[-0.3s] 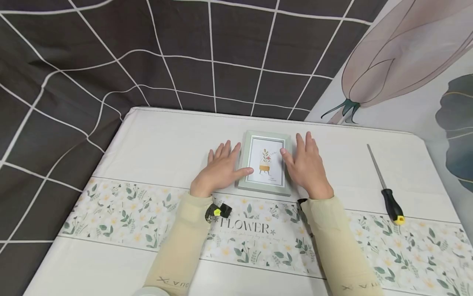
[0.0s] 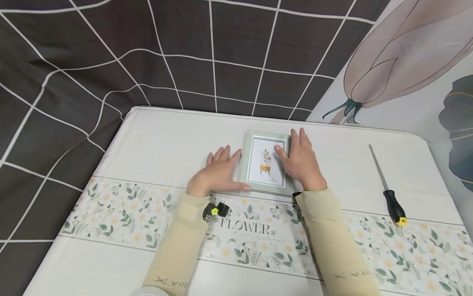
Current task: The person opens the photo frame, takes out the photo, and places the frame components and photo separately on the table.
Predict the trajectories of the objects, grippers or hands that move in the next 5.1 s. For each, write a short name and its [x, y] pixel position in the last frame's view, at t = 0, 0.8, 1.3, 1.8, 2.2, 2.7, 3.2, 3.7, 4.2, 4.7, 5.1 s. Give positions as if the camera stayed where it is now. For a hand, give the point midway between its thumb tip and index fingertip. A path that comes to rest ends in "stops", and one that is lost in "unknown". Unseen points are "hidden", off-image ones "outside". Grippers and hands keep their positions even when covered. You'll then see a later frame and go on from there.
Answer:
pale green photo frame: [266, 163] [266, 163] [266, 163] [265, 161] [265, 160] [265, 157] [265, 153] [263, 150] [262, 148] [264, 148] [266, 148]
left hand: [248, 168] [243, 178] [247, 176] [248, 175] [248, 173] [248, 168] [249, 162] [252, 158] [257, 155] [262, 156] [268, 157]
right hand: [290, 138] [286, 137] [287, 138] [286, 140] [285, 138] [283, 137] [280, 135] [275, 134] [271, 134] [273, 132] [276, 130]

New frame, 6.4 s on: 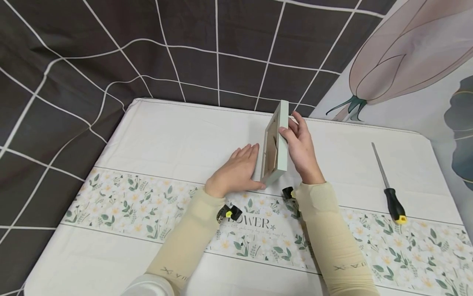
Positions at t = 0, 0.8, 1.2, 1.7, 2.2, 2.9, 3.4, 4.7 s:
left hand: [265, 165] [269, 166] [268, 166] [265, 161] [261, 156] [254, 157] [255, 159] [258, 159]
right hand: [291, 118] [296, 115] [290, 117] [302, 118] [305, 120] [300, 129] [298, 130] [323, 131]

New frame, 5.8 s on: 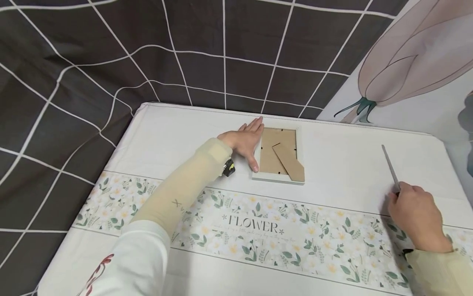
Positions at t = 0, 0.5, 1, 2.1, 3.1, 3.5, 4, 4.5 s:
screwdriver with black and yellow handle: [398, 188] [398, 190] [380, 179] [322, 173] [304, 168] stops
right hand: [407, 194] [414, 206] [388, 186] [330, 176] [313, 170] [309, 168] [310, 170] [311, 172]

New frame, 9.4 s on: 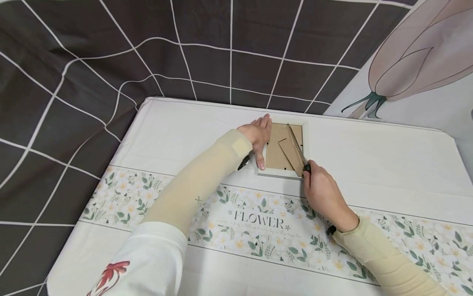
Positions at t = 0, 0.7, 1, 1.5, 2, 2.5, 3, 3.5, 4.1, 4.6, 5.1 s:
screwdriver with black and yellow handle: [306, 164] [308, 166] [311, 167] [320, 167] [314, 171] [311, 174] [306, 179] [304, 179] [305, 179] [306, 177] [311, 172]
right hand: [312, 167] [314, 168] [319, 170] [326, 171] [320, 175] [316, 178] [312, 182] [309, 183] [311, 183] [312, 181] [317, 176]

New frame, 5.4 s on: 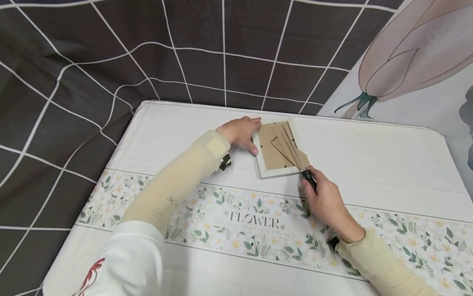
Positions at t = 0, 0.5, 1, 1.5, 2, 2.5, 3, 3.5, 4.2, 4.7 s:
screwdriver with black and yellow handle: [305, 169] [307, 165] [308, 161] [309, 156] [310, 152] [310, 148] [308, 146] [308, 144] [307, 140] [306, 139]
left hand: [263, 138] [261, 139] [260, 140] [260, 142] [258, 144] [257, 148] [257, 149] [257, 157] [261, 162] [262, 164]
right hand: [311, 173] [312, 168] [314, 163] [315, 159] [316, 155] [315, 150] [315, 148] [315, 146] [313, 141] [312, 140]

